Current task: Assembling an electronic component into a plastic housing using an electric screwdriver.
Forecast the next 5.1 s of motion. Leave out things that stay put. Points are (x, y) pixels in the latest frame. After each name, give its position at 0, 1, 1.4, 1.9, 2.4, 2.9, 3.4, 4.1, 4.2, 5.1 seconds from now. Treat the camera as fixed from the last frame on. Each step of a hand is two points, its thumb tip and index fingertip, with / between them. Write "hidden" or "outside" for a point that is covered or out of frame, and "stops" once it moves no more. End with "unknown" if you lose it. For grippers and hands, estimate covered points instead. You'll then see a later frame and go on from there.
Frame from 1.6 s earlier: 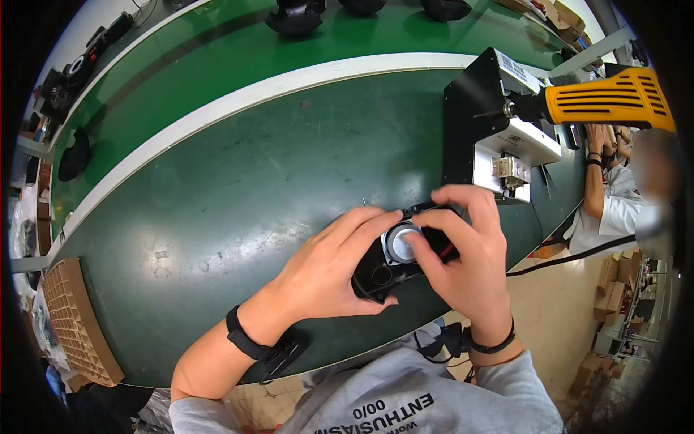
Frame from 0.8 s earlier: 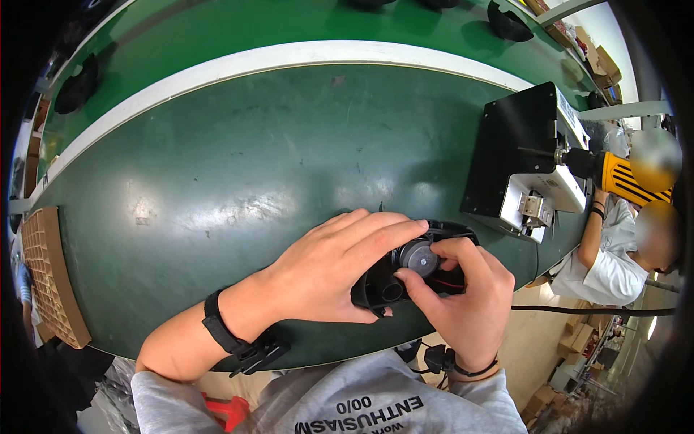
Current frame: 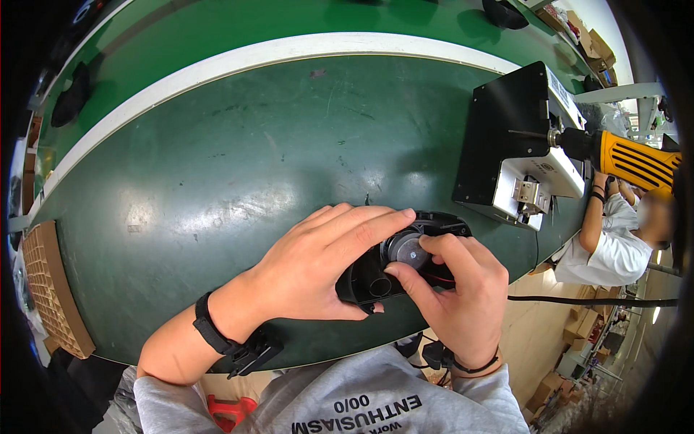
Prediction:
black plastic housing: (401, 258) (399, 254) (408, 250) (396, 243) (391, 235) (427, 255) (437, 257) (444, 258) stops
round silver speaker with red wire: (408, 251) (407, 249) (402, 249) (395, 241) (393, 231) (426, 251) (435, 254) (440, 256) (439, 256) (436, 251)
yellow electric screwdriver: (627, 158) (627, 158) (627, 158) (627, 158) (645, 222) (624, 198) (624, 301) (591, 323) (589, 320) (586, 318)
left hand: (377, 303)/(408, 216) (366, 303)/(400, 264) (367, 295)/(393, 261) (363, 286)/(392, 266) (357, 273)/(397, 252) (392, 286)/(431, 274) (408, 290)/(435, 276) (423, 302)/(437, 282) stops
right hand: (400, 270)/(426, 246) (415, 272)/(435, 246) (532, 253)/(538, 247) (578, 237)/(614, 211) (646, 275)/(666, 218) (633, 208)/(632, 203) unknown

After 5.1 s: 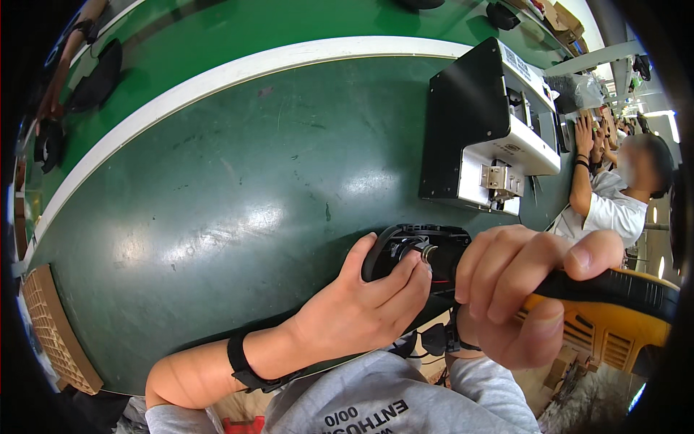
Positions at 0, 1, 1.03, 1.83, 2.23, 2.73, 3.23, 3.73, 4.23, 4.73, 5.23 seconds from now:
black plastic housing: (414, 254) (412, 251) (412, 251) (402, 246) (432, 267) (433, 267) (425, 268) (422, 264) (418, 260) stops
yellow electric screwdriver: (575, 306) (559, 309) (560, 309) (561, 295) (625, 241) (618, 216) (591, 331) (558, 355) (555, 354) (556, 347) (556, 340)
left hand: (399, 306)/(413, 283) (398, 304)/(407, 282) (399, 303)/(408, 282) (397, 304)/(409, 284) (388, 290)/(412, 272) (384, 294)/(408, 273) (387, 299)/(408, 278) stops
right hand: (546, 318)/(582, 242) (520, 346)/(558, 263) (517, 346)/(556, 264) (456, 333)/(516, 248) (647, 234)/(653, 188) (627, 200)/(627, 170) (620, 365)/(650, 288) (561, 384)/(591, 316) (549, 373)/(579, 310) unknown

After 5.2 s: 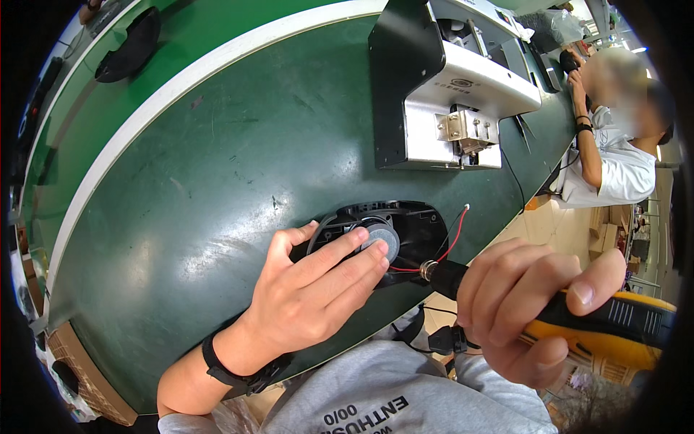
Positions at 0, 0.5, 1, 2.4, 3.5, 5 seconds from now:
black plastic housing: (380, 241) (379, 240) (380, 241) (101, 124) (71, 80) (71, 80)
round silver speaker with red wire: (380, 241) (380, 242) (380, 238) hidden hidden (185, 35)
yellow electric screwdriver: (569, 317) (555, 327) (552, 344) (444, 68) (85, 115) (547, 25)
left hand: (366, 288)/(382, 262) (366, 288)/(383, 262) (366, 285)/(384, 260) (116, 148)/(92, 135) (229, 178)/(230, 152) (290, 165)/(264, 185)
right hand: (556, 384)/(589, 291) (538, 400)/(578, 307) (502, 405)/(554, 314) (428, 224)/(413, 195) (164, 213)/(161, 143) (379, 113)/(342, 69)

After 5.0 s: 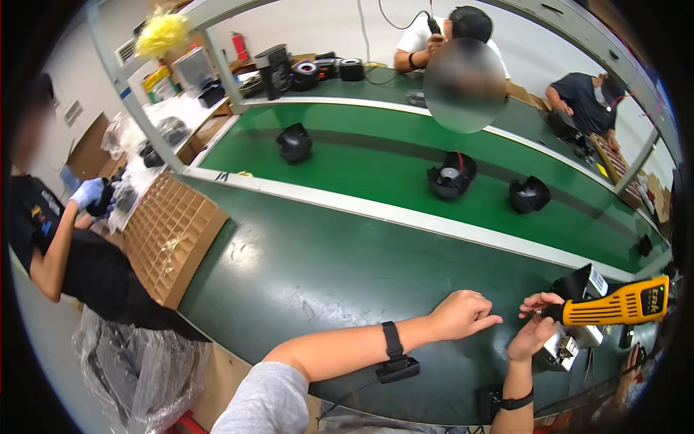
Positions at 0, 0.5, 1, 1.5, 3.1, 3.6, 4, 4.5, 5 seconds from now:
yellow electric screwdriver: (611, 306) (600, 309) (611, 303) (603, 309) (627, 294) (607, 268) (622, 303) (634, 319) (629, 313)
left hand: (497, 318)/(479, 317) (499, 321)/(498, 319) (489, 320)/(495, 308) (492, 320)/(502, 310) (479, 303)/(461, 312) (496, 365)/(480, 362) (342, 383)/(353, 394) (377, 426)/(394, 415) outside/(329, 374)
right hand: (551, 320)/(545, 295) (531, 326)/(523, 301) (535, 321)/(529, 296) (532, 324)/(526, 297) (512, 313)/(514, 296) (513, 288)/(514, 273) (531, 303)/(528, 287) (545, 307)/(542, 289) (548, 303)/(540, 283)

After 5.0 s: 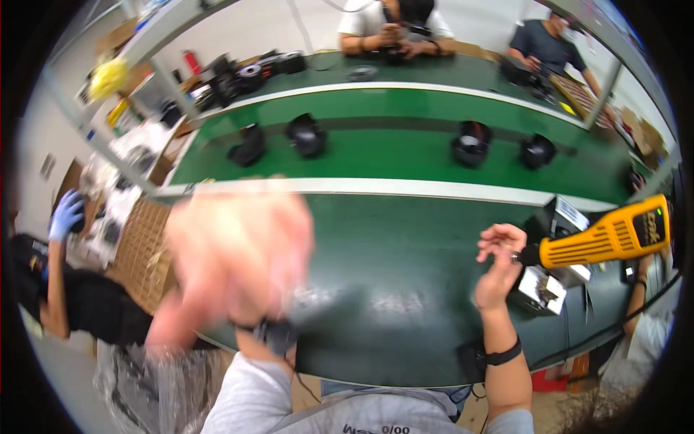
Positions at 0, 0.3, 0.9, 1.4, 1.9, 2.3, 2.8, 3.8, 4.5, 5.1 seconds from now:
yellow electric screwdriver: (602, 239) (579, 228) (584, 228) (604, 252) (604, 252) (604, 252) (604, 252) (604, 252) (615, 261) (627, 289)
black plastic housing: (247, 145) (247, 145) (267, 148) (440, 273) (472, 336) (471, 334) (469, 334) (473, 330) (481, 325) (482, 325)
round silver speaker with red wire: hidden hidden (269, 151) (430, 265) (471, 333) (471, 331) (471, 330) (469, 329) stops
left hand: (185, 340)/(225, 302) (277, 163)/(258, 157) (276, 162)/(251, 147) (422, 291)/(416, 237) (452, 360)/(470, 308) (451, 361)/(470, 308) (450, 362)/(468, 307) (447, 351)/(465, 336) stops
right hand: (507, 245)/(496, 226) (496, 246)/(493, 229) (487, 238)/(493, 222) (485, 293)/(486, 306) (468, 342)/(484, 336) (464, 339)/(482, 331) (464, 337)/(481, 329) (515, 330)/(522, 320) (597, 246)/(604, 211) (599, 268)/(604, 265)

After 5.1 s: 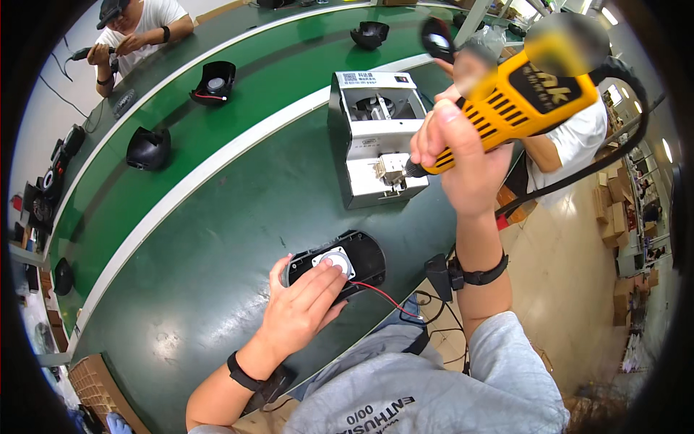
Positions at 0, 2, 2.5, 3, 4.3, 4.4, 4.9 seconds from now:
yellow electric screwdriver: (504, 109) (369, 215) (356, 210) (415, 177) (459, 235) (459, 236) (480, 226)
black plastic housing: (337, 266) (363, 247) (359, 247) (342, 255) (361, 255) stops
round silver speaker with red wire: (334, 265) (357, 249) (353, 249) (348, 250) (360, 255) stops
left hand: (340, 303)/(343, 279) (361, 292)/(363, 271) (359, 293)/(361, 272) (354, 293)/(362, 277) (355, 286)/(361, 275) (355, 286)/(361, 275) (353, 293)/(363, 268)
right hand: (436, 106)/(442, 99) (343, 239)/(355, 180) (320, 234)/(342, 186) (341, 217)/(356, 150) (451, 257)/(454, 198) (444, 266)/(447, 206) (479, 245)/(474, 187)

